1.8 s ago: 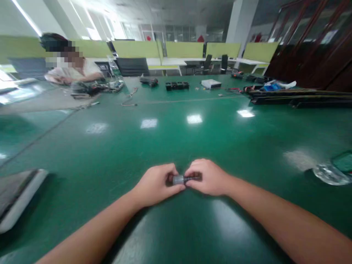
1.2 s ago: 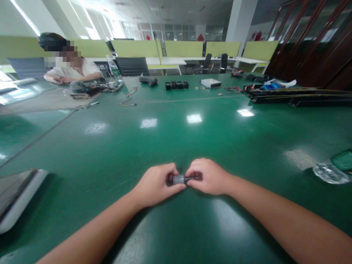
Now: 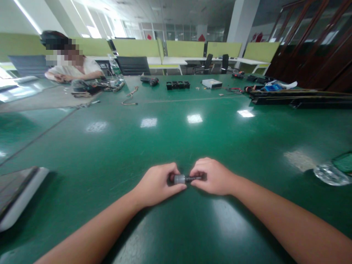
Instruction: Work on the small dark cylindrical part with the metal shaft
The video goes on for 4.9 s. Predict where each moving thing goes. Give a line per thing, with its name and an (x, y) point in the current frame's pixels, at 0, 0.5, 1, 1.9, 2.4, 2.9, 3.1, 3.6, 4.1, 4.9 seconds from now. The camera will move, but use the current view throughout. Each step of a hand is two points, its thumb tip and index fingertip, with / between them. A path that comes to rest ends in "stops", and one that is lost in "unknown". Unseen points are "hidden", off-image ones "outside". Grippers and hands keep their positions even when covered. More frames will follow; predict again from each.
right hand: (193, 183)/(192, 180) (196, 182)/(196, 180) (199, 182)/(199, 179) (207, 176)/(206, 175) (202, 180)/(202, 178) (195, 182)/(185, 167) (195, 182)/(190, 176) (187, 182)/(186, 180) (190, 183)/(187, 181) (191, 183)/(188, 180)

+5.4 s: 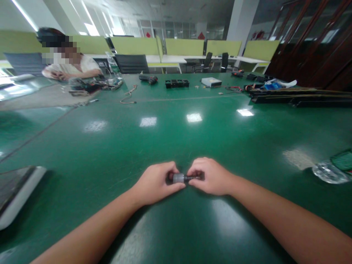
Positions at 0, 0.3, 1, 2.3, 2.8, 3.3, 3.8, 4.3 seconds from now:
right hand: (191, 183)/(189, 179) (191, 182)/(190, 179) (194, 181)/(192, 179) (206, 175)/(204, 174) (205, 177)/(204, 176) (204, 179)/(203, 177) (194, 180)/(184, 171) (194, 182)/(186, 171)

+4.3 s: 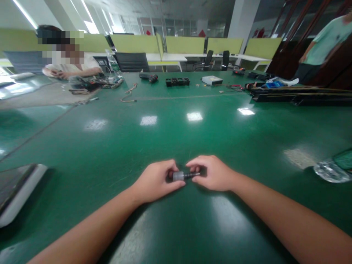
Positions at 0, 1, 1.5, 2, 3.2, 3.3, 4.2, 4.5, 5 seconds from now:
right hand: (195, 180)/(186, 169) (189, 180)/(187, 177) (190, 180)/(188, 178) (191, 180)/(189, 178) (194, 180)/(193, 177) (195, 180)/(194, 177) (199, 179)/(199, 177) (201, 178)/(200, 176) (205, 175)/(203, 172)

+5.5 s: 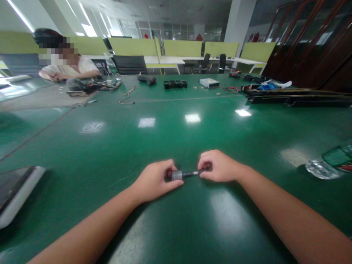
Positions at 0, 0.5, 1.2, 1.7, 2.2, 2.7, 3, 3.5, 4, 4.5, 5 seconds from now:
right hand: (202, 176)/(200, 174) (201, 176)/(200, 174) (193, 180)/(185, 169) (192, 180)/(185, 171) (188, 179)/(185, 177) (189, 179)/(186, 176) (189, 179)/(186, 176) (191, 179)/(188, 176) (189, 178)/(187, 176) (192, 179)/(189, 176) (197, 178)/(193, 176)

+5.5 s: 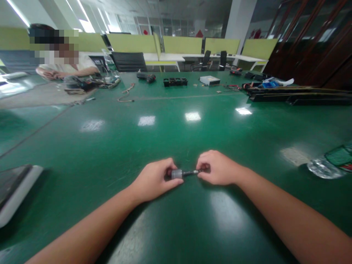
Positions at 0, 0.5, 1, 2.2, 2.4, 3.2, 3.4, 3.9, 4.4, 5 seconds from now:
right hand: (201, 175)/(200, 174) (203, 174)/(201, 174) (196, 178)/(185, 166) (187, 178)/(185, 176) (187, 179)/(186, 178) (189, 180)/(188, 177) (189, 180)/(188, 177) (191, 180)/(190, 177) (195, 178)/(195, 176) (201, 175)/(200, 173)

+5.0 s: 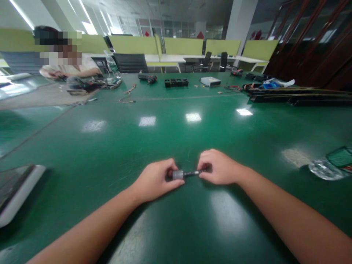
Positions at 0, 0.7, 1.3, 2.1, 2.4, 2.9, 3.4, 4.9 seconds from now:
right hand: (202, 176)/(201, 174) (203, 176)/(202, 175) (197, 177)/(185, 164) (193, 179)/(187, 174) (190, 178)/(185, 175) (186, 178)/(184, 176) (187, 178)/(186, 176) (191, 178)/(190, 176)

